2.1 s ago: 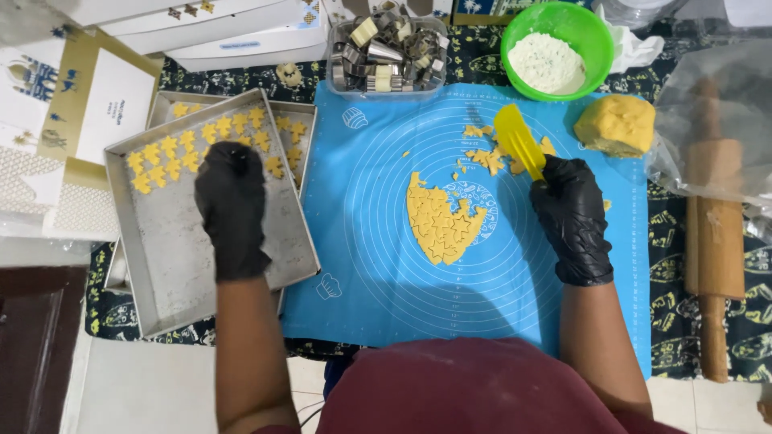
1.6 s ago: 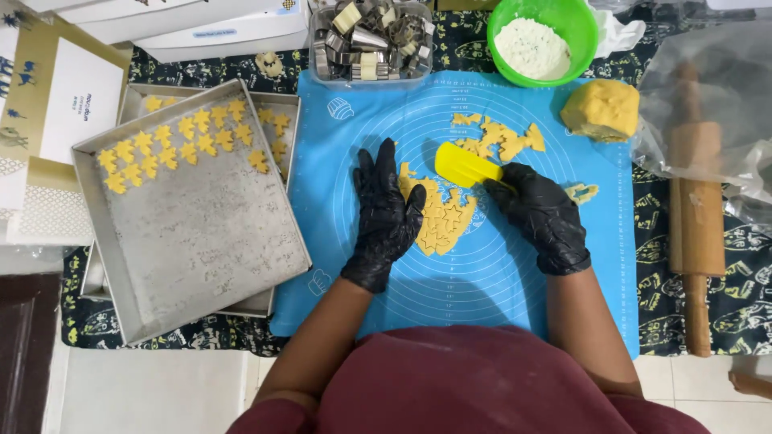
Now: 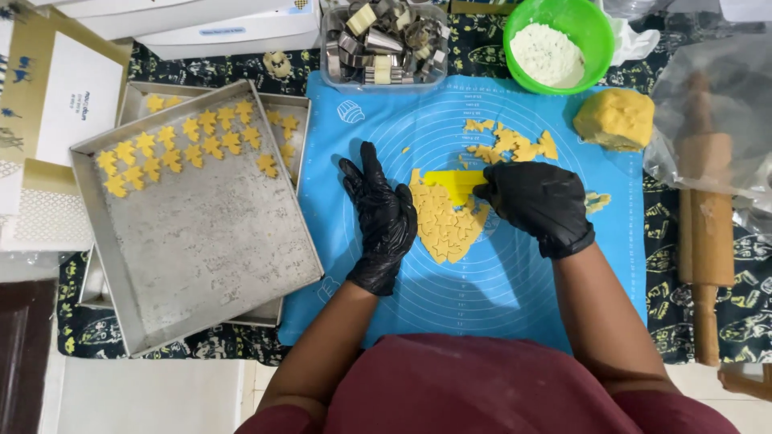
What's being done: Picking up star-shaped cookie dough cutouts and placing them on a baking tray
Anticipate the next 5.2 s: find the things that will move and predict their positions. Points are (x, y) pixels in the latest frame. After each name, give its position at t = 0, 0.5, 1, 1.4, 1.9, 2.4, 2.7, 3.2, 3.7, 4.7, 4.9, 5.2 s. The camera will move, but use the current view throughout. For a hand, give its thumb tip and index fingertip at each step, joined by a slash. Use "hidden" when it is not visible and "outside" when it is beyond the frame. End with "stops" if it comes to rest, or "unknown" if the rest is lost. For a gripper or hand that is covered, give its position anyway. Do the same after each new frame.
yellow plastic spatula: (458, 184) (448, 183) (464, 175) (466, 171) (466, 170) (467, 170) (465, 176) (474, 173) (488, 166) stops
star-shaped dough cutout: hidden hidden (430, 184) (433, 176) (431, 178) (427, 172) (424, 165) (432, 161) (376, 161) (242, 166) stops
star-shaped dough cutout: hidden hidden (449, 189) (449, 182) (448, 184) (450, 184) (449, 186) (457, 182) (472, 174) stops
left hand: (401, 187)/(367, 144) (399, 187)/(367, 143) (393, 185)/(366, 146) (413, 178)/(415, 153) (425, 186)/(413, 156) (425, 181)/(424, 163) (424, 173)/(414, 155) (426, 172)/(426, 154) (366, 166)/(360, 154) (248, 177)/(231, 172) (250, 181)/(230, 175) (268, 185)/(244, 170)
right hand: (493, 195)/(495, 165) (482, 181)/(483, 151) (487, 185)/(494, 157) (487, 183)/(498, 158) (495, 197)/(502, 159) (503, 204)/(507, 158) (501, 200)/(504, 163) (502, 199)/(504, 172) (518, 189)/(522, 164) (504, 185)/(519, 166) stops

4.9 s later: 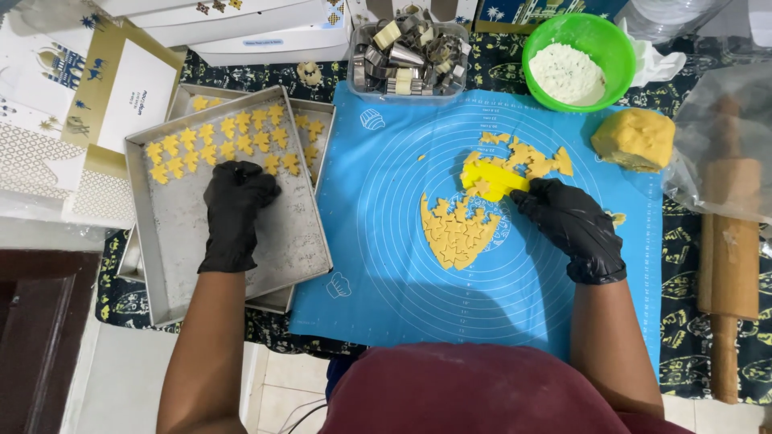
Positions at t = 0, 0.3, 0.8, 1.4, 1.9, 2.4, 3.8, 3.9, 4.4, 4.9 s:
yellow plastic spatula: (497, 181) (499, 180) (487, 163) (511, 150) (521, 151) (514, 153) (512, 151) (511, 152) (518, 146) (609, 138)
star-shaped dough cutout: (481, 187) (483, 185) (467, 170) (472, 166) (483, 181) (449, 198) (252, 172) (252, 174) (253, 166) (253, 166)
left hand: (275, 176)/(259, 169) (291, 179)/(271, 164) (454, 195)/(454, 168) (461, 180)/(460, 163) (489, 185)/(481, 169) (448, 208)/(445, 195) (254, 191)/(238, 170) (256, 187)/(239, 169) (256, 175)/(241, 160) (456, 199)/(443, 173)
right hand: (515, 197)/(533, 181) (516, 193)/(534, 178) (524, 207)/(520, 175) (529, 187)/(543, 167) (539, 183)/(552, 168) (533, 184)/(546, 162) (528, 180)/(544, 165) (529, 184)/(543, 165) (536, 184)/(549, 161) (607, 185)/(609, 182)

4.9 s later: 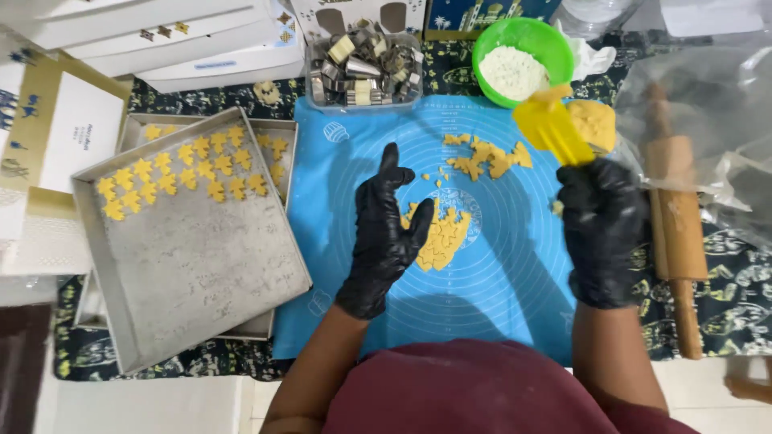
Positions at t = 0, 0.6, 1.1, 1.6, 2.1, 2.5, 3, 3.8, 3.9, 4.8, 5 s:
yellow plastic spatula: (556, 130) (508, 198) (502, 214) (484, 218) (480, 237) (474, 237) (469, 233) (474, 210) (467, 205) (479, 202) (483, 201)
left hand: (424, 201)/(408, 176) (403, 197)/(365, 158) (395, 185)/(346, 160) (390, 181)/(346, 159) (393, 184)/(338, 160) (393, 184)/(339, 162) (392, 184)/(341, 162) (399, 198)/(411, 176) (401, 203)/(408, 179) (428, 198)/(423, 187) (419, 195)/(416, 184)
right hand: (560, 174)/(561, 171) (525, 231)/(534, 216) (515, 252)/(526, 234) (502, 252)/(510, 240) (494, 257)/(507, 243) (488, 254)/(510, 250) (460, 243)/(491, 248) (476, 245)/(495, 219) (477, 236)/(492, 209) (484, 230)/(500, 213) (492, 220)/(501, 201)

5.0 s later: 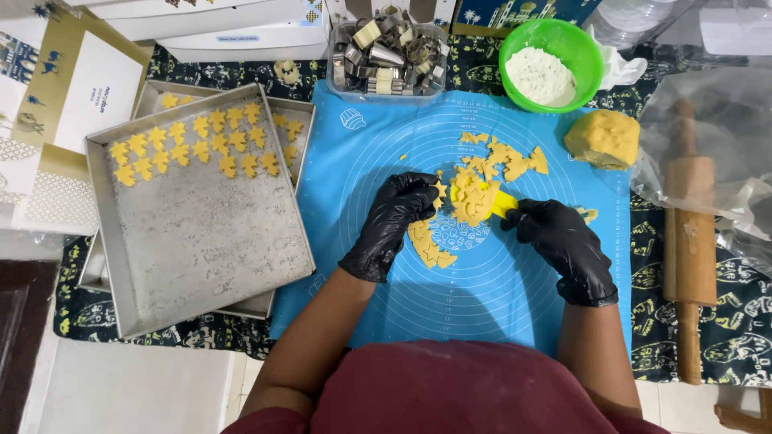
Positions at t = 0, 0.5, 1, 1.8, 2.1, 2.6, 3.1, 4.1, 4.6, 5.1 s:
yellow plastic spatula: (499, 203) (497, 203) (500, 203) (502, 204) (506, 203) (502, 186) (493, 180) (498, 165) (513, 158) (507, 159)
star-shaped dough cutout: (439, 192) (233, 156) (205, 174) (210, 172) stops
star-shaped dough cutout: hidden hidden hidden hidden hidden hidden (462, 182) (460, 161) (450, 155) (442, 153)
left hand: (436, 190)/(433, 179) (221, 159)/(220, 155) (202, 168)/(193, 162) (197, 169)/(193, 158) (184, 164)/(180, 151) (444, 189)/(438, 167) (456, 187)/(457, 164) (466, 166)/(456, 143) (445, 157)/(436, 146) (445, 166)/(443, 138)
right hand: (507, 222)/(518, 204) (496, 215)/(509, 203) (499, 216)/(514, 206) (502, 221)/(513, 209) (523, 218)/(522, 200) (517, 219)/(519, 188) (500, 200)/(508, 192) (512, 195)/(522, 191) (527, 190)/(538, 185) (524, 191)/(536, 187)

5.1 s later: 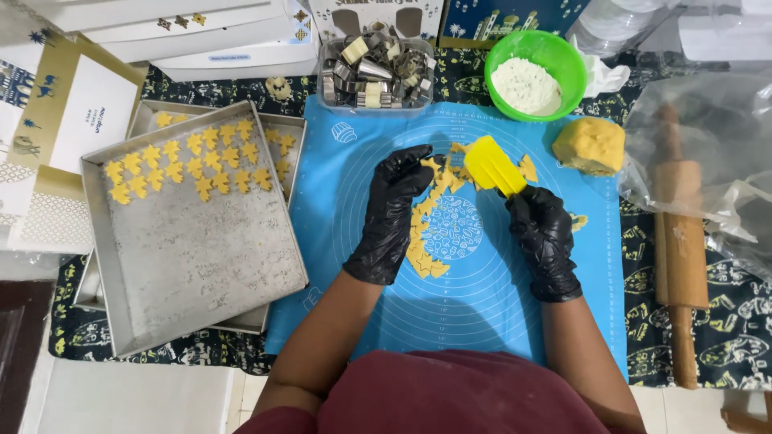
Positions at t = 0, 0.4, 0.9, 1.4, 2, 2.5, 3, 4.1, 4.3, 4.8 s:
yellow plastic spatula: (496, 168) (491, 165) (492, 167) (489, 168) (490, 168) (493, 165) (485, 227) (446, 252) (442, 245) (455, 236)
star-shaped dough cutout: (429, 164) (310, 180) (175, 203) (180, 194) (186, 190) stops
left hand: (433, 177)/(430, 150) (319, 190)/(307, 164) (182, 202)/(170, 190) (139, 197)/(149, 196) (155, 199)/(160, 186) (148, 198)/(154, 186) (398, 221)/(400, 186) (373, 226)/(381, 183) (372, 227)/(382, 182) (379, 211)/(385, 184)
right hand: (513, 199)/(525, 194) (510, 198)/(515, 193) (512, 193)/(513, 191) (511, 197)/(508, 189) (511, 197)/(506, 193) (513, 199)/(511, 190) (500, 242)/(515, 244) (455, 271)/(487, 247) (446, 265)/(477, 244) (467, 256)/(482, 241)

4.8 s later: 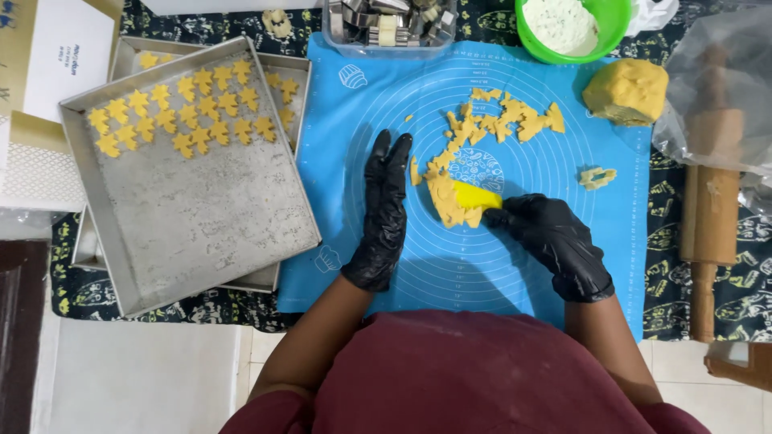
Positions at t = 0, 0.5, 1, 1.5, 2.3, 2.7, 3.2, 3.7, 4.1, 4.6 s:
yellow plastic spatula: (476, 197) (481, 180) (484, 174) (490, 161) (489, 151) (487, 147) (504, 135) (501, 137) (499, 145) (500, 146)
star-shaped dough cutout: (446, 205) (445, 185) (447, 171) (454, 154) (451, 151) (453, 161) (442, 141) (382, 156) (147, 169) (162, 164)
left hand: (398, 170)/(403, 140) (422, 190)/(432, 160) (421, 195)/(438, 167) (412, 163)/(433, 138) (443, 157)/(447, 136) (425, 151)/(435, 144) (429, 149)/(430, 133) (361, 141)/(375, 142) (138, 160)/(134, 163) (161, 157)/(159, 163)
right hand: (491, 217)/(505, 202) (494, 214)/(503, 195) (505, 204)/(513, 201) (506, 189)/(513, 173) (512, 186)/(524, 181) (511, 186)/(525, 172) (514, 175)/(537, 167) (511, 171)/(535, 165) (515, 177)/(521, 168) (517, 178)/(523, 169)

